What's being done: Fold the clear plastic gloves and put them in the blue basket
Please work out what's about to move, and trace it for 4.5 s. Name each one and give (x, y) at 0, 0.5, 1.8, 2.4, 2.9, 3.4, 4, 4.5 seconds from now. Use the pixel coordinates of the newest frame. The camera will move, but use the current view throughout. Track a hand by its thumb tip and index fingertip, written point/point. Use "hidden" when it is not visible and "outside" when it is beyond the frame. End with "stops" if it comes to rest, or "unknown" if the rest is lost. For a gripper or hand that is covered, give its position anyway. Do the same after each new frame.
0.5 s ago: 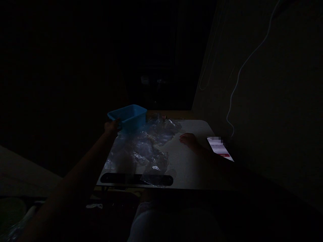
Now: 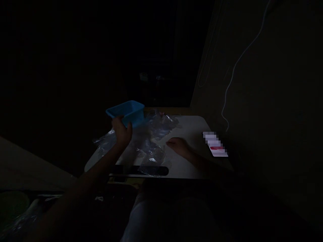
clear plastic glove: (152, 159) (165, 150) (179, 147) (181, 144) (180, 142) (180, 137) (177, 139) (176, 144)
left hand: (131, 123)/(126, 118) (165, 143)/(164, 141) (173, 137)/(172, 138) (173, 136)/(172, 138) (169, 135)/(168, 136) (169, 135)/(168, 135) (167, 132)/(166, 133) (166, 138)/(163, 129)
right hand: (167, 143)/(167, 147) (175, 143)/(175, 146) (181, 137)/(180, 139) (184, 135)/(184, 139) (187, 134)/(185, 137) (190, 132)/(188, 137) (188, 133)/(189, 138) (187, 139)/(186, 135)

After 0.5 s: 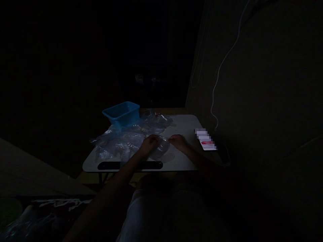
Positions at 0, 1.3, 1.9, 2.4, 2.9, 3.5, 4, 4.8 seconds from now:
clear plastic glove: (159, 147) (172, 144) (174, 140) (173, 138) (173, 134) (170, 136) (170, 141) (170, 141)
left hand: (160, 140)/(159, 139) (167, 134)/(166, 135) (167, 133)/(166, 136) (163, 132)/(162, 134) (163, 132)/(162, 132) (161, 130)/(161, 131) (161, 136)/(158, 128) (162, 135)/(159, 128)
right hand: (169, 140)/(169, 143) (175, 135)/(174, 137) (177, 133)/(177, 136) (179, 131)/(178, 134) (182, 129)/(181, 134) (181, 130)/(181, 135) (180, 136)/(179, 133) (179, 134)/(179, 135)

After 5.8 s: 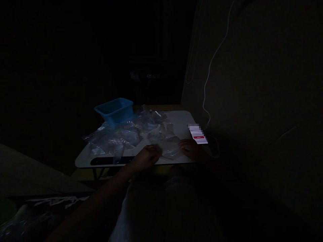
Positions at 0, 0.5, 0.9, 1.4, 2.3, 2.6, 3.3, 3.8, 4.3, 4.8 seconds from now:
left hand: (159, 157)/(161, 159) (163, 152)/(166, 147) (166, 158)/(160, 144) (165, 153)/(162, 143) unknown
right hand: (181, 149)/(179, 152) (175, 149)/(167, 145) (173, 150)/(171, 141) (173, 147)/(169, 140) (173, 148)/(168, 140) (173, 148)/(169, 140) (172, 147)/(170, 142) (167, 144)/(161, 142) (163, 137)/(159, 134) (178, 131)/(172, 125)

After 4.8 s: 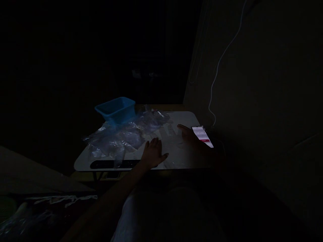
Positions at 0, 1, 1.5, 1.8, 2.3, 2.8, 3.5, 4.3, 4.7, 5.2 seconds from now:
left hand: (167, 154)/(161, 142) (177, 152)/(174, 142) (180, 154)/(181, 145) (177, 152)/(175, 143) (156, 140)/(157, 138) (156, 138)/(158, 129) (161, 141)/(155, 128) (163, 146)/(164, 131) (161, 145)/(164, 135) (167, 146)/(169, 139)
right hand: (182, 133)/(176, 126) (183, 156)/(179, 147) (181, 152)/(178, 144) stops

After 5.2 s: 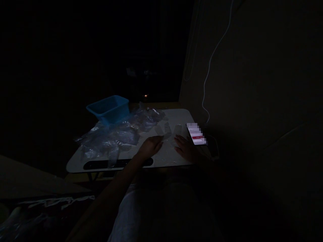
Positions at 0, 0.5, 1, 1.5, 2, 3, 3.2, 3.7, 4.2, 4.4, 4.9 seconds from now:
left hand: (161, 144)/(164, 137) (161, 145)/(163, 139) (160, 146)/(162, 144) (160, 147)/(161, 143) (159, 146)/(160, 145) (158, 147)/(158, 149) (158, 146)/(159, 147) (159, 145)/(160, 144) stops
right hand: (175, 148)/(173, 139) (176, 148)/(173, 139) (175, 143)/(171, 135) (167, 143)/(165, 136) (167, 143)/(166, 135) unknown

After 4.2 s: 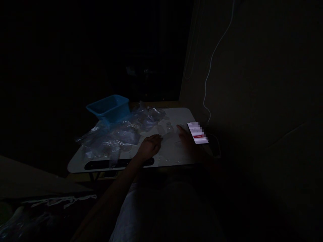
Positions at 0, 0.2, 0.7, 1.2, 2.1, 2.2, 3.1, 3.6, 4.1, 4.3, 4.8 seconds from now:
left hand: (159, 145)/(163, 139) (161, 145)/(164, 140) (161, 145)/(162, 141) (157, 142)/(160, 138) (158, 169)/(163, 159) (158, 168)/(164, 157) (172, 155)/(174, 147) (172, 156)/(174, 147) (173, 157)/(173, 147) (172, 157)/(173, 147) (163, 149)/(168, 141)
right hand: (179, 134)/(176, 126) (185, 133)/(181, 126) (179, 137)/(175, 129) (183, 148)/(178, 144) (184, 165)/(181, 160) (186, 163)/(181, 157) (179, 149)/(175, 144) (177, 150)/(175, 142) (177, 148)/(176, 140) (180, 146)/(178, 140) (185, 151)/(179, 144)

